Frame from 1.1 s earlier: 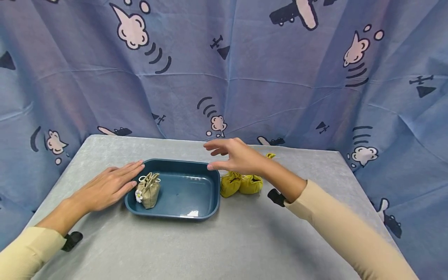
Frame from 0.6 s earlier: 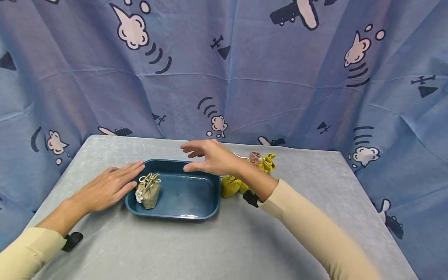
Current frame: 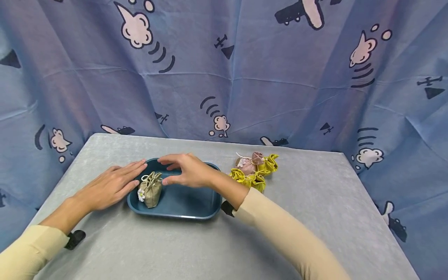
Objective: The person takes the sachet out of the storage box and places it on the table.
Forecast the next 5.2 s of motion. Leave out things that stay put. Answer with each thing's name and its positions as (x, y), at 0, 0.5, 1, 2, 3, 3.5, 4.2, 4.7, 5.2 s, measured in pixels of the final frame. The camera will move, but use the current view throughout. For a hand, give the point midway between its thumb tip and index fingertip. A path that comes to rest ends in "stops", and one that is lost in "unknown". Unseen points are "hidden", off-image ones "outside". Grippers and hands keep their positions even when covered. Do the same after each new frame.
beige drawstring sachet with white flowers: (150, 192) (150, 192) (151, 193) (173, 182) (231, 160) (257, 155) (288, 163) (283, 180) (277, 185)
right hand: (168, 171) (156, 177) (157, 181) (177, 166) (241, 144) (273, 137) (304, 147) (297, 165) (289, 172)

